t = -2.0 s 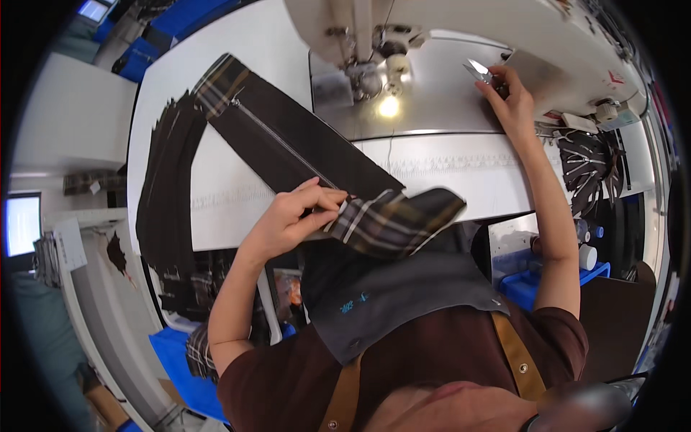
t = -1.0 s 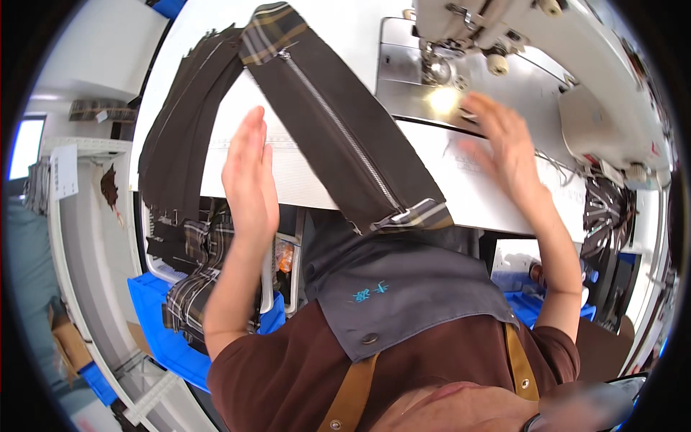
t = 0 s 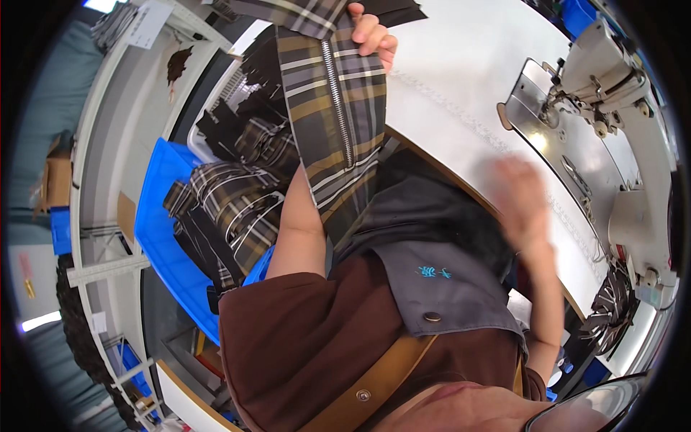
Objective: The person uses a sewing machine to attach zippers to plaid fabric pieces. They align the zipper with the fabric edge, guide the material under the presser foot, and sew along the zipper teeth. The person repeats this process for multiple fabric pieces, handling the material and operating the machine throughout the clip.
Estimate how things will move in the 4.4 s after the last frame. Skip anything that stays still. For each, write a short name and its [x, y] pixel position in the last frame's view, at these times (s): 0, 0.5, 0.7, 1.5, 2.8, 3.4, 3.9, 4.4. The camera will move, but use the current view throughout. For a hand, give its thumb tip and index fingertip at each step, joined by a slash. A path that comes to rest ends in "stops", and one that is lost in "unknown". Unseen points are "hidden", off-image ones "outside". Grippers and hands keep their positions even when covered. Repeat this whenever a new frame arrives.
plaid panel with sewn zipper and dark facing: [335, 108] [277, 158] [170, 196] hidden hidden hidden hidden hidden
plaid panel with white-edged slit: hidden hidden hidden hidden [568, 167] [507, 120] [491, 137] [506, 140]
left hand: [327, 28]/[344, 5] [211, 75]/[227, 44] [154, 174]/[147, 167] [272, 151]/[274, 152] [621, 104]/[635, 96] [516, 2]/outside [510, 112]/[523, 107] [511, 117]/[518, 103]
right hand: [496, 199]/[500, 166] [595, 179]/[593, 165] [596, 178]/[594, 163] [590, 185]/[598, 175] [511, 180]/[539, 119] [543, 166]/[543, 143] [523, 181]/[519, 159] [545, 149]/[546, 137]

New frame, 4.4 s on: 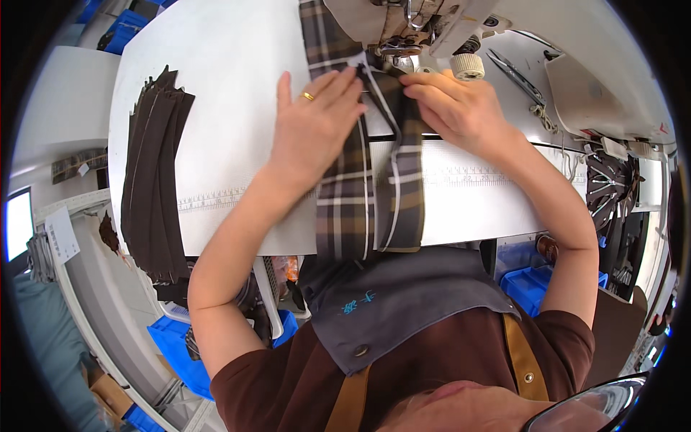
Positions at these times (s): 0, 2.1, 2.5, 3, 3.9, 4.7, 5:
plaid panel with white-edged slit: [367, 140] [389, 142] [393, 142] [398, 147] [373, 141] stops
left hand: [355, 108]/[351, 83] [380, 126]/[378, 95] [384, 123]/[382, 89] [385, 126]/[386, 90] [358, 113]/[362, 84] stops
right hand: [422, 104]/[412, 93] [412, 94]/[412, 87] [466, 68]/[470, 64] [464, 54]/[461, 48] [626, 182]/[628, 172] [615, 177]/[619, 164] [616, 173]/[618, 165]

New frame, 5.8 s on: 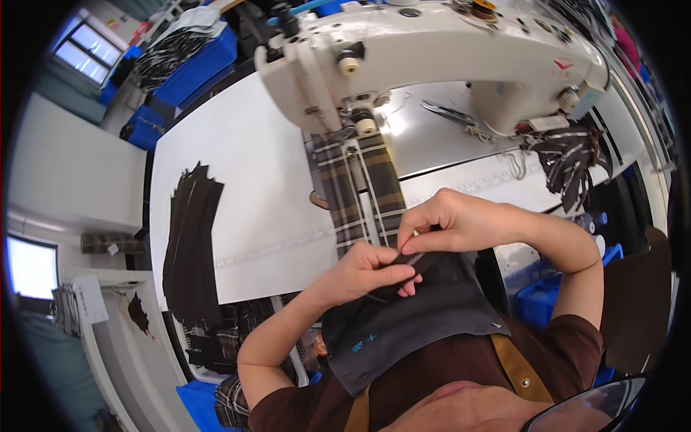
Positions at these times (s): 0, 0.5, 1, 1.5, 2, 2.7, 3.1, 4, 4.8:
plaid panel with white-edged slit: [360, 189] [360, 189] [360, 189] [360, 189] [366, 210] [361, 217] [362, 217] [367, 208] [359, 193]
brown zipper with metal teeth: [407, 259] [412, 267] [397, 234] [391, 202] [387, 205] [375, 208] [375, 207] [384, 212] [379, 204]
left hand: [408, 272]/[415, 279] [403, 302]/[417, 296] [385, 265]/[395, 245] [376, 235]/[391, 220] [347, 178]/[348, 163] [341, 175]/[344, 163] [340, 177]/[348, 164] [347, 176]/[351, 159] [205, 211]/[198, 206]
right hand: [414, 241]/[410, 239] [419, 272]/[395, 247] [394, 200]/[373, 183] [393, 163]/[362, 155] [390, 164]/[376, 157] [372, 174]/[363, 167] [373, 172]/[363, 163] [373, 172]/[361, 156] [373, 170]/[362, 156]

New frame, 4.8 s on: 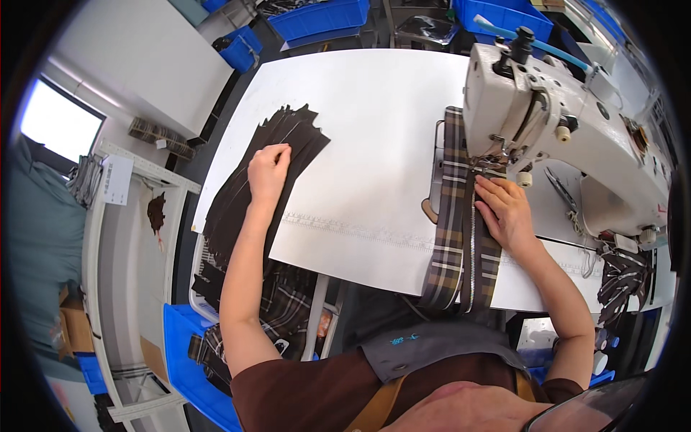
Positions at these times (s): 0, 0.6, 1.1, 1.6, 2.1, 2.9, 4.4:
plaid panel with white-edged slit: [456, 216] [454, 222] [454, 223] [457, 235] [483, 256] [482, 255] [481, 238]
dark brown fabric strip: [250, 189] [262, 203] [377, 285] [426, 252] [439, 246] stops
left hand: [295, 153]/[289, 145] [301, 166]/[300, 168] [348, 294]/[392, 273] [420, 227]/[443, 208] [445, 196]/[468, 183] [442, 193]/[464, 184] [446, 204]/[472, 183]

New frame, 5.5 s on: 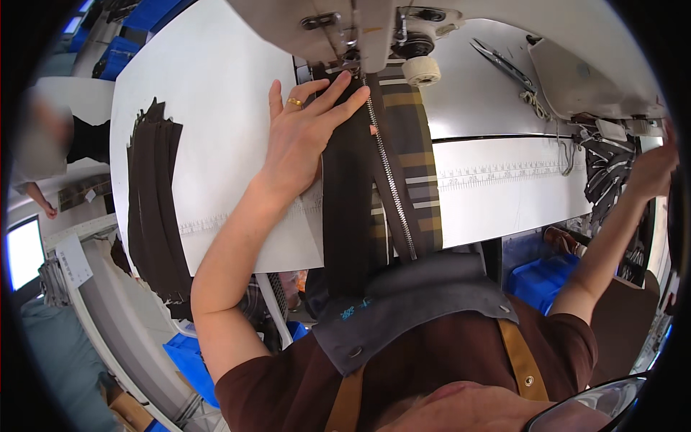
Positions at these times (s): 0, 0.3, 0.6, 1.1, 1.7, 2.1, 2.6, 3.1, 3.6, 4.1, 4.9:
plaid panel with white-edged slit: [408, 157] [417, 169] [417, 166] [414, 159] [414, 158] [417, 154] [416, 156] [414, 153] [417, 159] stops
brown zipper with metal teeth: [389, 176] [394, 173] [394, 167] [395, 171] [394, 171] [395, 171] [396, 170] [397, 168] [395, 169] [398, 172] [403, 182]
left hand: [342, 125]/[366, 91] [356, 132]/[372, 91] [349, 130]/[372, 95] [358, 133]/[369, 95] [340, 128]/[369, 94] [352, 130]/[369, 93] [352, 125]/[371, 91] [370, 143]/[377, 97] [360, 137]/[371, 95] [354, 127]/[371, 85] [370, 254]/[373, 230]
right hand: [632, 119]/[632, 89] [390, 107]/[376, 78] [399, 109]/[377, 78] [431, 70]/[419, 55] [428, 61]/[433, 61] [418, 70]/[428, 66] [419, 63]/[421, 62] [429, 69]/[433, 66] [406, 98]/[383, 83] [409, 90]/[383, 75] [418, 257]/[401, 243]

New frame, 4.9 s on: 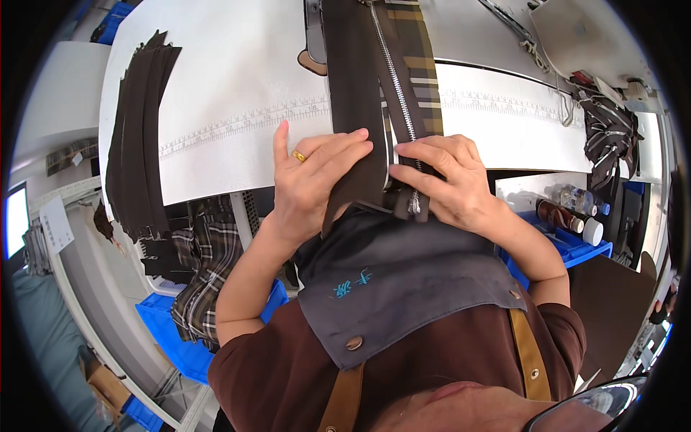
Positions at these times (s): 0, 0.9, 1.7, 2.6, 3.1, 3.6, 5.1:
plaid panel with white-edged slit: [416, 81] [420, 86] [415, 88] [413, 66] [415, 72] [414, 62] [377, 75]
brown zipper with metal teeth: [402, 103] [403, 112] [390, 98] [388, 87] [389, 92] [387, 85] [374, 19]
dark brown fabric strip: [354, 97] [359, 104] [359, 98] [363, 93] [362, 97] [362, 91] [342, 5]
left hand: [363, 180]/[368, 148] [362, 183]/[376, 153] [364, 188]/[378, 155] [363, 64]/[350, 33] [369, 58]/[379, 27] [363, 69]/[355, 29] [352, 48]/[368, 29]
right hand: [416, 189]/[398, 167] [430, 196]/[413, 178] [416, 198]/[402, 176] [418, 185]/[395, 162] [417, 186]/[397, 162] [414, 179]/[394, 153] [408, 57]/[385, 36]

